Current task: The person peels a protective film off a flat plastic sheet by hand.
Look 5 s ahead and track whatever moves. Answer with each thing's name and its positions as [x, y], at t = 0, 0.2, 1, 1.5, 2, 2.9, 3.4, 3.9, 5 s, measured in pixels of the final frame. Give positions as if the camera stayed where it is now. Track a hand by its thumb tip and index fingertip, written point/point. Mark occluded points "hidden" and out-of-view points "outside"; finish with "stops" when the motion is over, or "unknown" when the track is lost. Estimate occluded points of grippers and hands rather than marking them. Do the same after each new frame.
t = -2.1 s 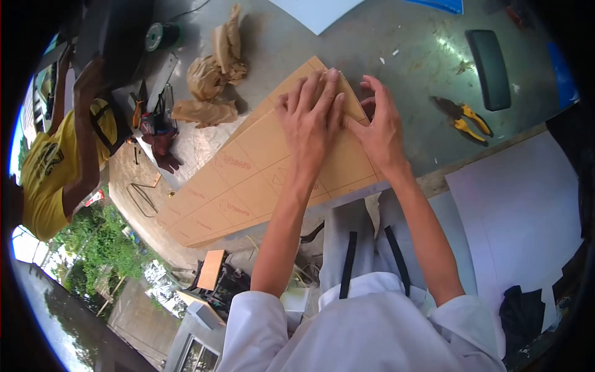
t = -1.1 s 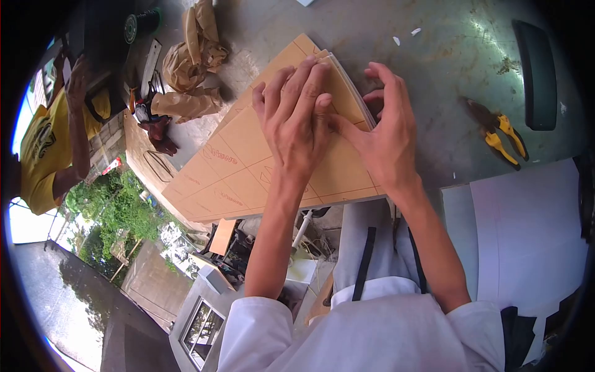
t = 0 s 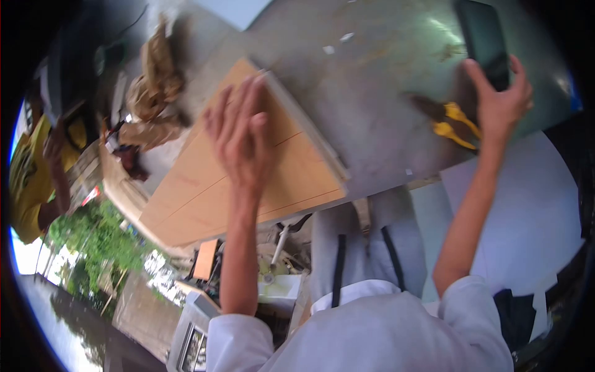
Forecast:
white plastic sheet with brown paper backing: [242, 172] [252, 166] [228, 176] [218, 177] [203, 179] [179, 201] [185, 190] [195, 186] [202, 183]
brown protective paper film: [242, 172] [252, 166] [228, 176] [218, 177] [203, 179] [179, 201] [185, 190] [195, 186] [202, 183]
left hand: [261, 109]/[259, 80] [258, 110]/[259, 80] [262, 110]/[258, 82] [264, 110]/[257, 82] [270, 114]/[244, 84] [267, 115]/[218, 90] [232, 107]/[215, 94] [240, 107]/[213, 97] [237, 103]/[215, 95]
right hand: [465, 60]/[510, 54] [412, 51]/[463, 24] [468, 55]/[510, 55] [272, 109]/[270, 73] [268, 106]/[262, 76] [261, 105]/[239, 82] [264, 100]/[254, 84] [259, 86]/[256, 81] [255, 78]/[258, 77]

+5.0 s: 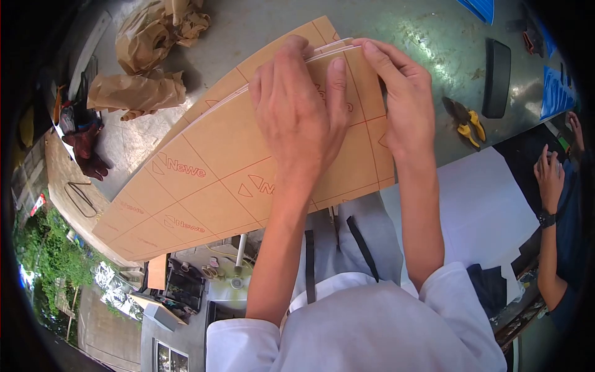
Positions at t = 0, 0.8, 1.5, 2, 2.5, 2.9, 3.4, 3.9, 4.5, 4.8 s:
white plastic sheet with brown paper backing: [242, 167] [264, 152] [267, 148] [271, 143] [254, 151] [234, 171] [224, 179] stops
brown protective paper film: [242, 167] [264, 152] [267, 148] [271, 143] [254, 151] [234, 171] [224, 179] stops
left hand: [340, 62]/[309, 42] [351, 60]/[307, 42] [358, 62]/[306, 41] [356, 61]/[306, 41] [355, 63]/[301, 41] [338, 60]/[288, 37] [321, 66]/[269, 44] [306, 68]/[254, 44] [225, 114]/[218, 76] [200, 148]/[199, 96]
right hand: [368, 44]/[354, 43] [369, 52]/[356, 46] [370, 49]/[355, 48] [366, 54]/[360, 45] [372, 52]/[375, 41] [369, 47]/[367, 40] [360, 46]/[369, 37] [371, 60]/[377, 48] [352, 52]/[382, 40] [349, 52]/[377, 40]

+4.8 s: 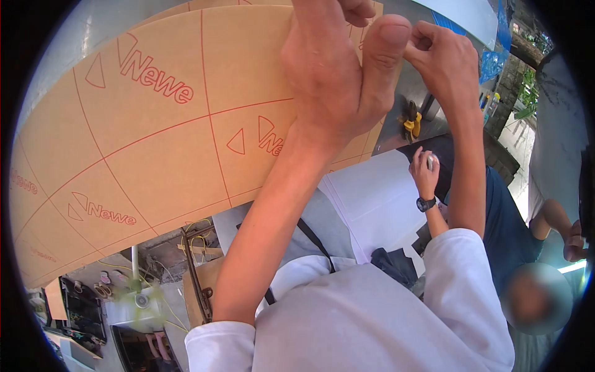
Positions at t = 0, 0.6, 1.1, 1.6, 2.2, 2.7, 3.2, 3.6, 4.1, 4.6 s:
white plastic sheet with brown paper backing: [200, 126] [209, 117] [355, 71] [384, 57] [407, 61] [404, 72] [402, 80] [385, 82] [347, 80] [390, 84]
brown protective paper film: [200, 126] [209, 117] [355, 71] [384, 57] [407, 61] [411, 72] [408, 80] [396, 81] [351, 80] [406, 55]
left hand: [406, 30]/outside [396, 20]/outside [382, 22]/[384, 6] [380, 32]/[390, 20] [405, 39]/[415, 40] [405, 36]/[414, 42] [403, 36]/[413, 40] [404, 59]/[422, 44] [389, 71]/[411, 51] [391, 49]/[415, 45]
right hand: [401, 40]/[418, 44] [406, 60]/[412, 49] [403, 59]/[416, 46] [395, 66]/[416, 50] [392, 67]/[407, 53] [388, 68]/[405, 54] [391, 67]/[403, 52] [400, 65]/[415, 51] [406, 67]/[415, 48] [397, 70]/[414, 62]

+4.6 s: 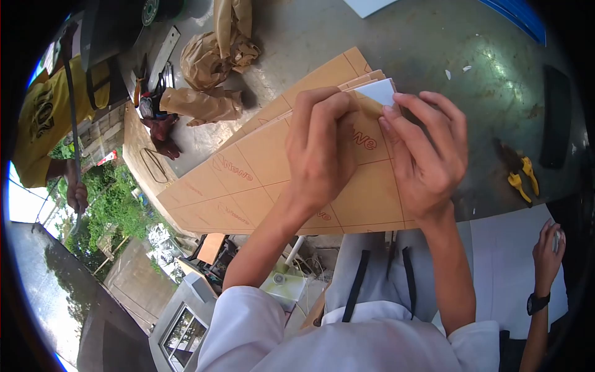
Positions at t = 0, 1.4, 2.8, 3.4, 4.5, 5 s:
white plastic sheet with brown paper backing: [284, 177] [290, 171] [212, 219] [214, 219] [226, 205] [215, 214]
brown protective paper film: [363, 110] [370, 132] [294, 198] [241, 250] [230, 196] [228, 195]
left hand: [344, 115]/[350, 98] [349, 137]/[348, 117] [270, 203]/[287, 201] [230, 263]/[243, 263] [222, 211]/[210, 205] [218, 211]/[211, 206]
right hand: [392, 122]/[395, 106] [390, 144]/[390, 103] [377, 159]/[386, 132] [377, 151]/[376, 118] [374, 143]/[380, 137] [364, 189]/[371, 171]

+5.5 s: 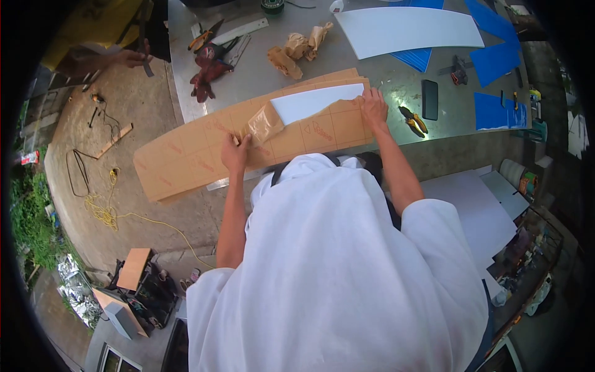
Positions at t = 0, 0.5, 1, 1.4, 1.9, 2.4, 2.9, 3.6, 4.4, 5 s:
white plastic sheet with brown paper backing: [253, 137] [256, 143] [257, 142] [258, 141] [255, 143] [223, 147] [222, 152] [203, 151] [232, 142] [242, 142]
brown protective paper film: [263, 125] [266, 130] [267, 131] [273, 133] [287, 141] [279, 141] [278, 155] [267, 154] [266, 134] [260, 148]
left hand: [250, 136]/[237, 137] [251, 139]/[238, 140] [252, 140]/[237, 140] [254, 140]/[238, 137] [266, 150]/[266, 138] [278, 152]/[270, 136] [281, 153]/[273, 147] [282, 134]/[269, 128] [274, 136]/[280, 140] [258, 145]/[257, 147]
right hand: [365, 99]/[366, 95] [367, 129]/[367, 124] [360, 143]/[358, 138] [346, 158]/[345, 157] [338, 163]/[342, 163] [306, 146]/[300, 141] [272, 161]/[272, 158] [239, 168]/[240, 166] [251, 166]/[249, 159] [302, 160]/[294, 112]

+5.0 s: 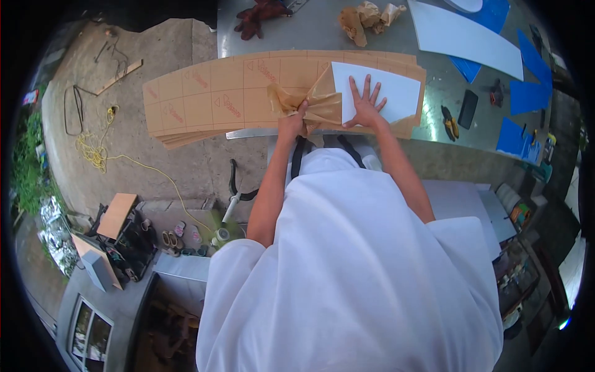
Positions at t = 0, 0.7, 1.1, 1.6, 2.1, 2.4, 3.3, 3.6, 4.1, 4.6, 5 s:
white plastic sheet with brown paper backing: [284, 93] [271, 94] [266, 96] [260, 97] [222, 101] [217, 101] [284, 87] [301, 103] [295, 94] [288, 91] [279, 99]
brown protective paper film: [305, 104] [264, 94] [221, 109] [203, 108] [256, 100] [231, 92] [309, 94] [295, 97] [217, 110] [229, 117] [259, 97]
left hand: [306, 101]/[300, 102] [261, 96]/[254, 94] [200, 114]/[196, 112] [179, 111]/[184, 105] [247, 98]/[256, 104] [254, 119]/[234, 93] [310, 98]/[315, 91] [283, 104]/[286, 101] [182, 126]/[185, 120] [207, 120]/[225, 115] [241, 101]/[237, 93]

